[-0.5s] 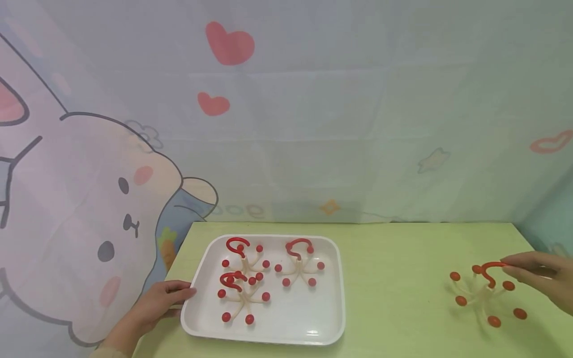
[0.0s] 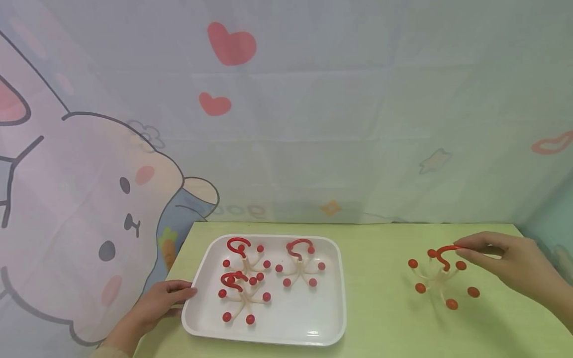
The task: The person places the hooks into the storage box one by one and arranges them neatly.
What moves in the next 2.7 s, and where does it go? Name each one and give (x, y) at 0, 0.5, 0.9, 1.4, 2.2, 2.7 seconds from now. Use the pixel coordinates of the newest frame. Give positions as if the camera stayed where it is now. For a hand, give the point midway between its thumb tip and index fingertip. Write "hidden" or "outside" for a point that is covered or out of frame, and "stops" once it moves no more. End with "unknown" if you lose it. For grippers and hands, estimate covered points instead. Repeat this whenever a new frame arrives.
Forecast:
beige six-arm hanger with red hook and red tips: (440, 277) (395, 270) (365, 273) (329, 287) (305, 298) (303, 303)
right hand: (445, 246) (399, 238) (364, 239) (325, 254) (297, 267) (293, 275)

